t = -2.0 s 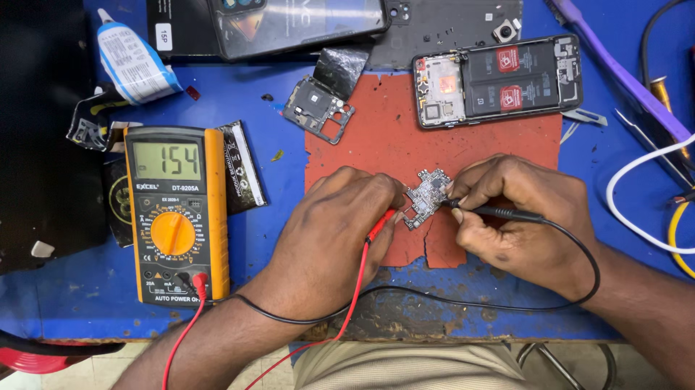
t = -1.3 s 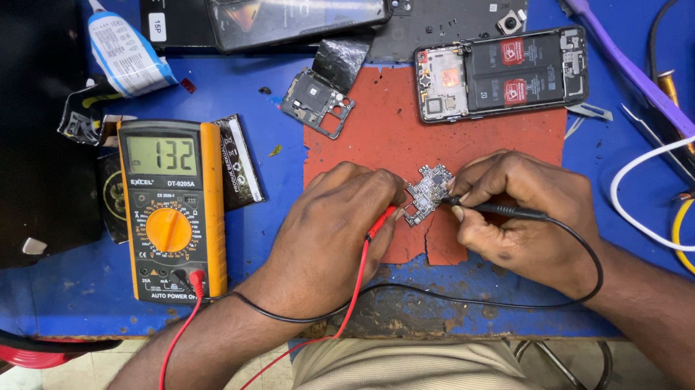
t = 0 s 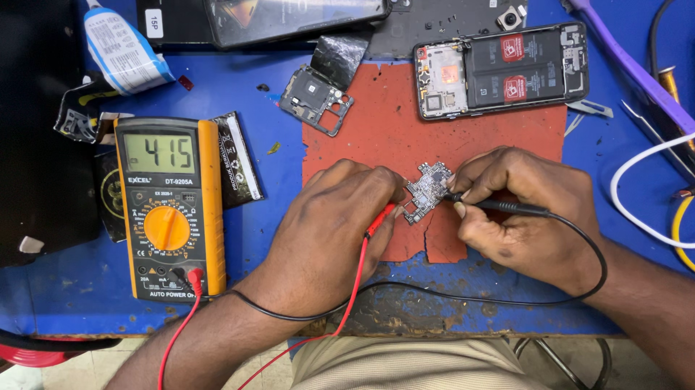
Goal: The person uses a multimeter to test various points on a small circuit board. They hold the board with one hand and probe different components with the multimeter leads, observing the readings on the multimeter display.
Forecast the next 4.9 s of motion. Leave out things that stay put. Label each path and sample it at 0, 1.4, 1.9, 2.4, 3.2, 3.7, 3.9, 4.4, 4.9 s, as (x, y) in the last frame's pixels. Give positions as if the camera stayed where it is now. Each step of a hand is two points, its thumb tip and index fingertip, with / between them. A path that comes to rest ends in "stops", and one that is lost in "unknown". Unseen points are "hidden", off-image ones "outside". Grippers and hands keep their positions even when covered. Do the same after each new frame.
red multimeter probe: (380, 220) (380, 220) (381, 221) (380, 221) (380, 222) (381, 229) (378, 239) (375, 249) (377, 225)
black multimeter probe: (494, 205) (495, 205) (495, 205) (495, 205) (499, 204) (515, 189) (520, 185) (514, 198) (507, 206)
left hand: (393, 215)/(393, 199) (393, 218)/(393, 200) (392, 220)/(393, 201) (393, 217)/(393, 201) (393, 218)/(394, 200) (392, 224)/(394, 203) (387, 229)/(393, 205) (383, 235)/(396, 206) (388, 225)/(392, 199)
right hand: (463, 209)/(475, 194) (467, 210)/(474, 193) (466, 210)/(475, 194) (466, 210)/(473, 193) (469, 209)/(477, 193) (482, 186)/(498, 174) (489, 186)/(505, 172) (482, 197)/(499, 182) (477, 212)/(487, 191)

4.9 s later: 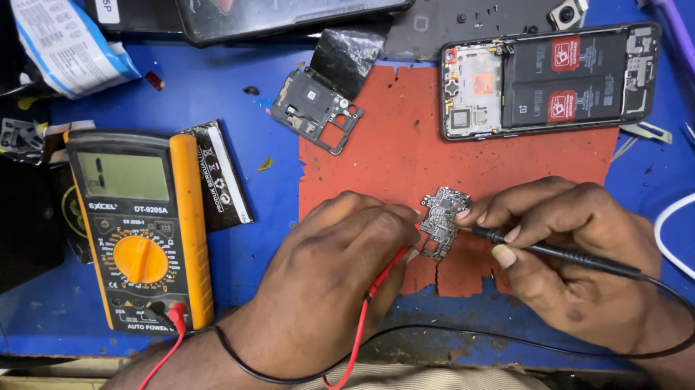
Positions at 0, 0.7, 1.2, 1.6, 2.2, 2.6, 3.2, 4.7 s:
black multimeter probe: (546, 250) (550, 229) (535, 239) (527, 240) (528, 242) (522, 252) stops
left hand: (401, 267)/(409, 241) (407, 267)/(406, 247) (415, 273)/(406, 245) (410, 270)/(404, 245) (401, 269)/(401, 251) (403, 272)/(403, 250) (400, 270)/(400, 248) (403, 266)/(400, 245)
right hand: (506, 250)/(522, 229) (503, 222)/(538, 202) (490, 234)/(529, 213) (485, 236)/(516, 219) (485, 238)/(516, 217) (472, 240)/(503, 232) (470, 238)/(501, 233) (468, 236)/(501, 226)

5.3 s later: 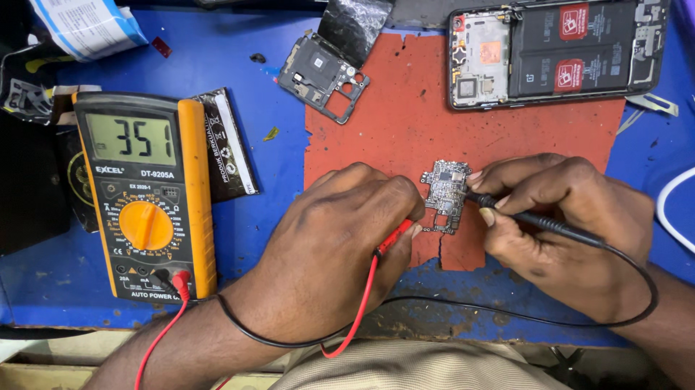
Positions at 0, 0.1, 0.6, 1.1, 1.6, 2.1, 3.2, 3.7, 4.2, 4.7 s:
small circuit board: (446, 194) (446, 194) (446, 194) (446, 194) (446, 194) (446, 194) (455, 210) (458, 212) (453, 213) (451, 213)
black multimeter probe: (530, 218) (528, 219) (524, 222) (525, 221) (526, 220) (525, 219) (508, 203) (574, 194) (537, 202) (534, 205)
left hand: (409, 243)/(407, 220) (409, 242)/(408, 218) (406, 243)/(405, 220) (409, 245)/(407, 222) (408, 243)/(406, 222) (410, 246)/(406, 222) (413, 247)/(405, 221) (418, 241)/(426, 217) (416, 237)/(437, 201) (414, 238)/(438, 198)
right hand: (484, 210)/(517, 195) (476, 204)/(514, 194) (476, 215)/(509, 200) (475, 212)/(508, 197) (475, 209)/(507, 197) (476, 210)/(510, 194) (450, 248)/(471, 176) (520, 183)/(523, 164) (495, 202)/(521, 184) (492, 204)/(517, 187)

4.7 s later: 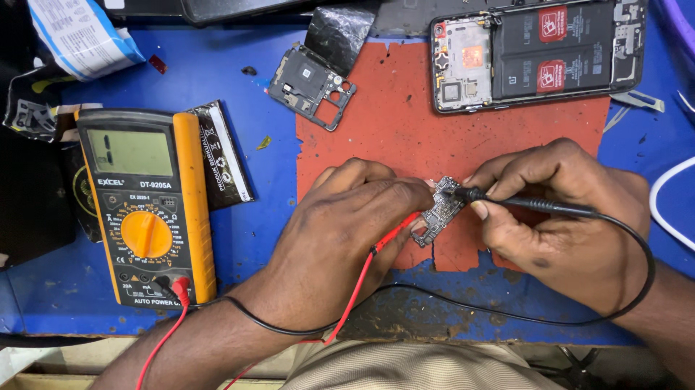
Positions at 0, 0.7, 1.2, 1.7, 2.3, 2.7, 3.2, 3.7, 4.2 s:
black multimeter probe: (520, 202) (521, 202) (525, 202) (518, 202) (516, 204) (521, 204) (520, 203) (518, 205) (561, 195)
right hand: (480, 202)/(503, 185) (484, 205)/(506, 184) (482, 196)/(513, 184) (477, 202)/(507, 184) (477, 206)/(506, 185) (481, 201)/(510, 184) (481, 206)/(507, 185) (477, 205)/(508, 189) (501, 187)/(546, 168)

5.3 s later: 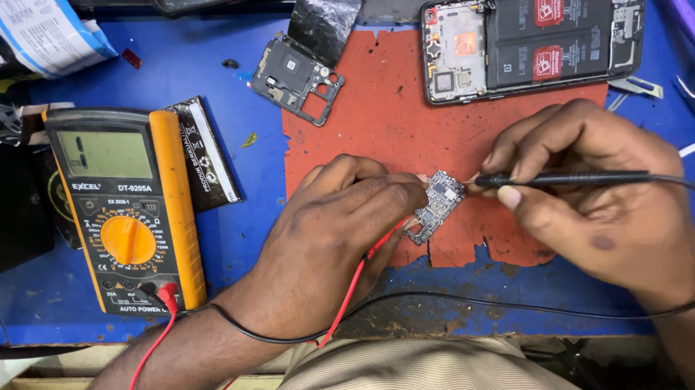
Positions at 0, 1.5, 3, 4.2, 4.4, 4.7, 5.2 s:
black multimeter probe: (554, 179) (529, 194) stops
right hand: (518, 190)/(527, 172) (487, 198)/(511, 179) (483, 199)/(500, 184) stops

